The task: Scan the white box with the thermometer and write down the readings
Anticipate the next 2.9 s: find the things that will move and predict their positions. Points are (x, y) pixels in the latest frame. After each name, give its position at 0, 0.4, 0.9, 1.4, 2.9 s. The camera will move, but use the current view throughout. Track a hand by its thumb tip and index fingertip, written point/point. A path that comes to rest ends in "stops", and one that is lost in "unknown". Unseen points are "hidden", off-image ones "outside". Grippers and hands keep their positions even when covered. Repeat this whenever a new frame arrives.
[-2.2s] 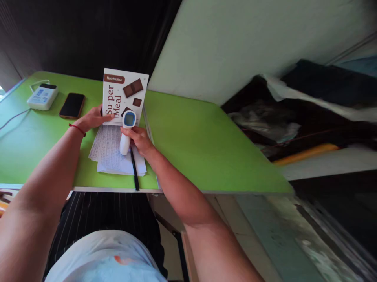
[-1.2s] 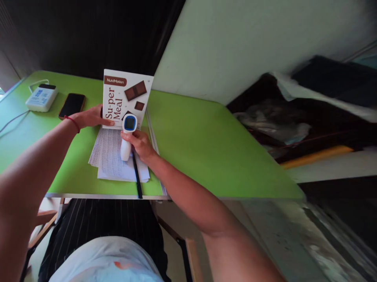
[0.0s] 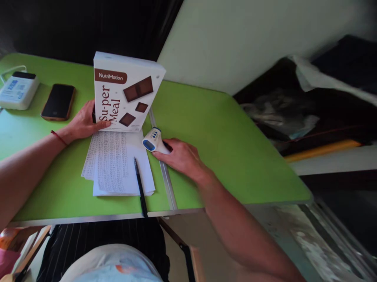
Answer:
white Super Meal box: (125, 94) (127, 97) (129, 102) stops
black pen: (140, 187) (140, 187) (184, 172) (173, 198) (174, 199)
left hand: (112, 125)/(107, 104) (112, 134)/(105, 106) (115, 174)/(107, 136) (118, 184)/(119, 150) (117, 183)/(116, 148)
right hand: (153, 153)/(159, 149) (143, 171)/(135, 175) (147, 171)/(149, 171) (134, 182)/(140, 190) (135, 182)/(141, 190)

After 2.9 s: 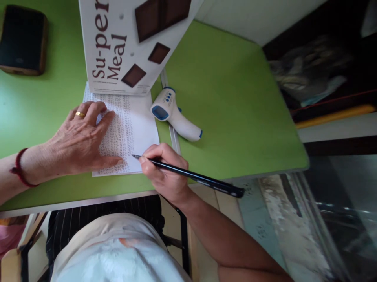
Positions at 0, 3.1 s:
white Super Meal box: (133, 34) (133, 19)
white and blue infrared thermometer: (174, 116) (152, 103)
black pen: (188, 175) (156, 150)
left hand: (116, 159)/(112, 118) (117, 76)/(103, 67)
right hand: (139, 158)/(146, 166) (134, 105)/(133, 113)

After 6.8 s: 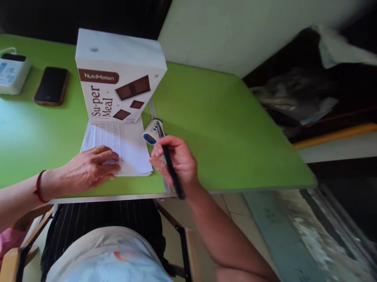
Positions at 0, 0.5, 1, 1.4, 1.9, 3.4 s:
black pen: (170, 163) (172, 172) (164, 174) stops
right hand: (152, 155)/(152, 145) (134, 165)/(135, 165) (129, 164)/(132, 170) (130, 165)/(134, 172) (130, 165)/(135, 171) (132, 164)/(137, 170)

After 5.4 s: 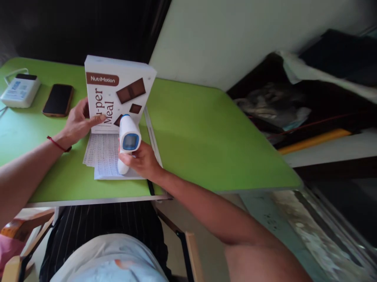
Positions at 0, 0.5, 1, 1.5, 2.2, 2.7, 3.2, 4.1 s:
white and blue infrared thermometer: (128, 143) (126, 140) (127, 140) (127, 140) (128, 140) (146, 135) (145, 138) (145, 138)
black pen: (151, 186) (151, 186) (151, 186) (151, 186) (151, 186) (151, 186) (151, 186) (168, 178)
left hand: (109, 120)/(100, 108) (111, 125)/(105, 112) (110, 129)/(104, 112) (111, 130)/(104, 112) (109, 129)/(103, 109) (109, 125)/(98, 99) unknown
right hand: (117, 157)/(120, 151) (116, 146)/(120, 149) (118, 147)/(123, 150) (119, 147)/(123, 150) (120, 148)/(125, 151) (147, 146)/(145, 133) (147, 154)/(139, 156) (132, 172)/(134, 174)

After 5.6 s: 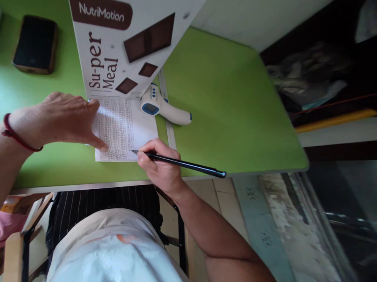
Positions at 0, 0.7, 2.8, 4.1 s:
white Super Meal box: (127, 35) (127, 35) hidden (120, 30)
white and blue infrared thermometer: (163, 107) (163, 107) (163, 107) (137, 110)
black pen: (179, 163) (184, 161) (174, 174) (174, 174)
left hand: (106, 147)/(91, 119) (107, 147)/(89, 128) unknown
right hand: (140, 152)/(142, 159) (142, 151)/(145, 159) (157, 123)/(144, 120) (123, 115)/(124, 123)

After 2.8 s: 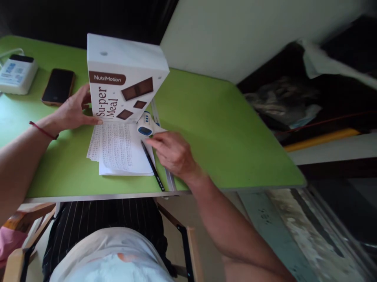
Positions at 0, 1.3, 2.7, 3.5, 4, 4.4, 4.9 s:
white and blue infrared thermometer: (152, 128) (134, 135) (135, 135) (133, 133) (148, 135) (156, 132) (148, 131)
right hand: (154, 143)/(143, 140) (124, 137)/(126, 143) (125, 137)/(126, 146) (122, 135)/(123, 140) (137, 133)/(130, 140) (145, 139)/(143, 129) (143, 140)/(144, 129)

